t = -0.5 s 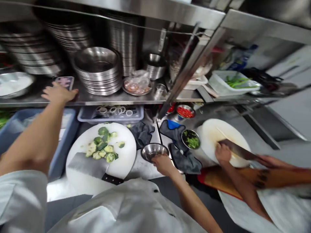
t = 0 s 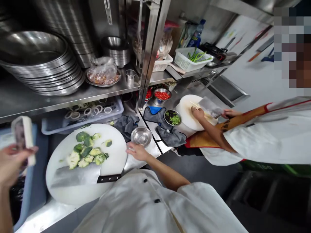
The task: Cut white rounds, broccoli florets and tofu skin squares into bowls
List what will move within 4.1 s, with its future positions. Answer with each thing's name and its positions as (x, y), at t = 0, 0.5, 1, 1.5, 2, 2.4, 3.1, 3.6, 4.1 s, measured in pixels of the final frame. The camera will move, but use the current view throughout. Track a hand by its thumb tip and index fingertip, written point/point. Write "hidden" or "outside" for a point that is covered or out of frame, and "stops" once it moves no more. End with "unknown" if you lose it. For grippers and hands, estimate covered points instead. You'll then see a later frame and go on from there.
smartphone in a white case: hidden (120, 155) (117, 164) (115, 162) (135, 143) (140, 138) (136, 139) (134, 139) (133, 139)

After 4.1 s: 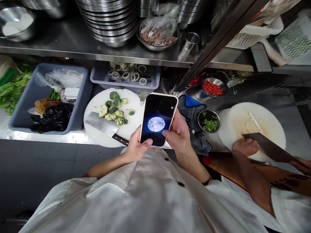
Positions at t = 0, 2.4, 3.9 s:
smartphone in a white case: (158, 120) (157, 115) (157, 113)
right hand: (162, 132)/(161, 108) (159, 150)/(168, 129) (159, 147)/(160, 133)

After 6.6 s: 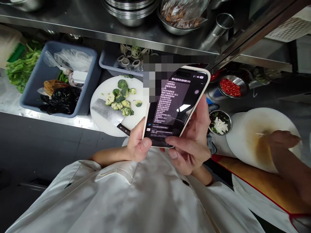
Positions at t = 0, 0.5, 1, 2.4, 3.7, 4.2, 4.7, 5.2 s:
right hand: (166, 158)/(168, 140) (173, 152)/(169, 143) (167, 158)/(171, 138) (167, 156)/(170, 140) (169, 148)/(168, 139) (169, 149)/(168, 139) (167, 152)/(169, 137) (171, 149)/(168, 140)

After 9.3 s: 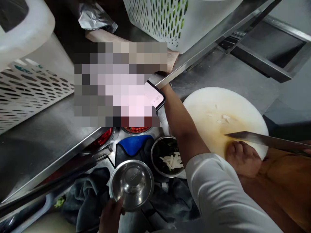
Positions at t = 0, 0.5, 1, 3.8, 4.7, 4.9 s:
small empty steel bowl: hidden (133, 176) (137, 159) hidden hidden hidden

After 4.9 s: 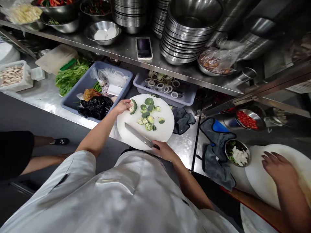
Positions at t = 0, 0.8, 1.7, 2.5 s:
cleaver with a black handle: (137, 134) (147, 129) (135, 121) (138, 108)
single broccoli floret: (133, 107) (134, 124) (130, 125) (129, 124)
left hand: (136, 107)/(134, 105) (131, 126)/(135, 122) (130, 124)/(132, 122) (124, 120)/(123, 118)

